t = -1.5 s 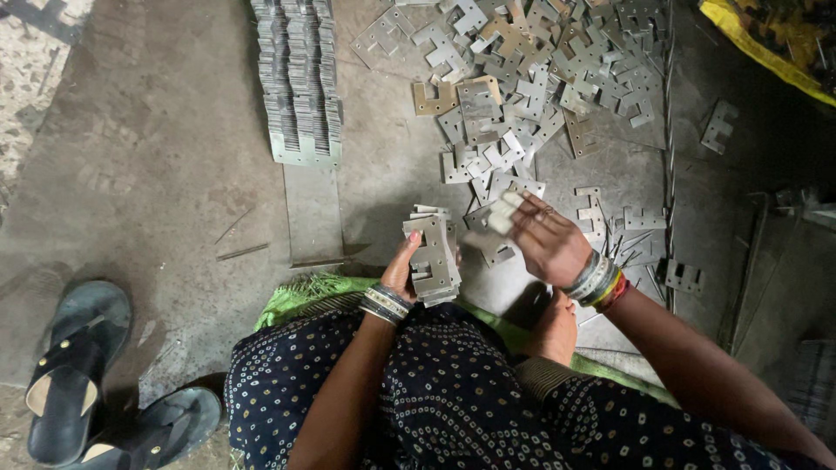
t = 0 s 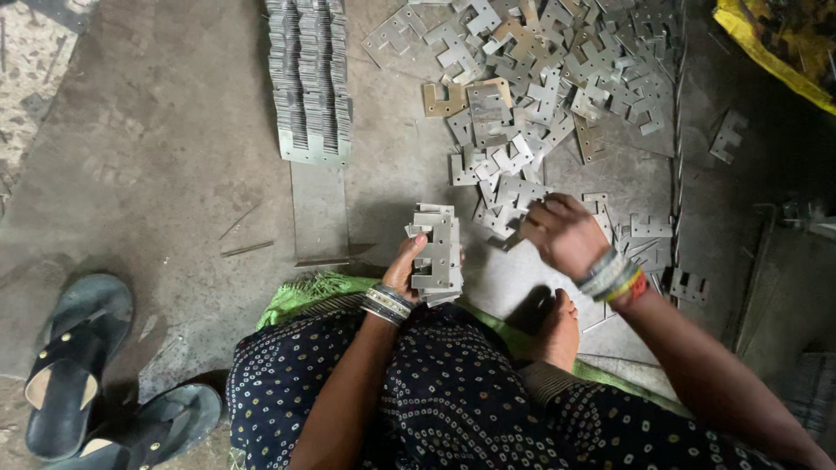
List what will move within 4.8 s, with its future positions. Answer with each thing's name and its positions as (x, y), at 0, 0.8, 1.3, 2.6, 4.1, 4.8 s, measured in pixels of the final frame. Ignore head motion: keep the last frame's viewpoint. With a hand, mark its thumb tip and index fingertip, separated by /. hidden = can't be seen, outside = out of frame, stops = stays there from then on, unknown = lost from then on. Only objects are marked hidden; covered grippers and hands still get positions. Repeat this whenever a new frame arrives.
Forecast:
grey E-shaped metal plate: (500, 221) (505, 220) (434, 269) hidden hidden hidden
grey E-shaped metal plate: hidden hidden (499, 221) (477, 244) hidden hidden
shiny E-shaped metal plate: (513, 155) (513, 155) (513, 155) (513, 155) (434, 261) hidden
grey E-shaped metal plate: hidden hidden hidden hidden (504, 174) (477, 217)
left hand: (422, 235)/(447, 235) (428, 238)/(446, 231) (429, 246)/(444, 240) (425, 238)/(429, 226) (413, 246)/(438, 233) (413, 236)/(425, 228)
right hand: (539, 233)/(523, 226) (527, 220)/(528, 206) (527, 205)/(515, 183) (509, 244)/(489, 221) (530, 195)/(520, 172) (506, 205)/(492, 196)

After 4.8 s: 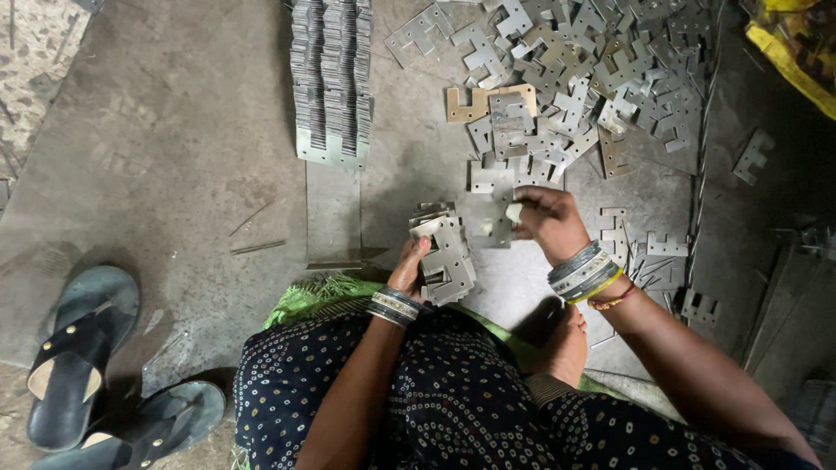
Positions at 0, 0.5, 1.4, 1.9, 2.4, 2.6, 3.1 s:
stack of E-shaped metal plates: (443, 255) (446, 255) (438, 258) (449, 264) (480, 255) (469, 258) (477, 255)
silver E-shaped metal plate: (491, 178) (491, 178) (515, 163) (456, 267) hidden hidden hidden
left hand: (424, 238)/(435, 230) (420, 238)/(439, 231) (417, 246)/(433, 235) (434, 250)/(436, 234) (472, 284)/(478, 223) (466, 282)/(464, 234) (445, 229)/(436, 199)
right hand: (520, 212)/(506, 202) (508, 247)/(493, 227) (536, 180)/(529, 165) (479, 269)/(475, 242) (472, 280)/(505, 214) (471, 282)/(486, 222) (476, 288)/(496, 215)

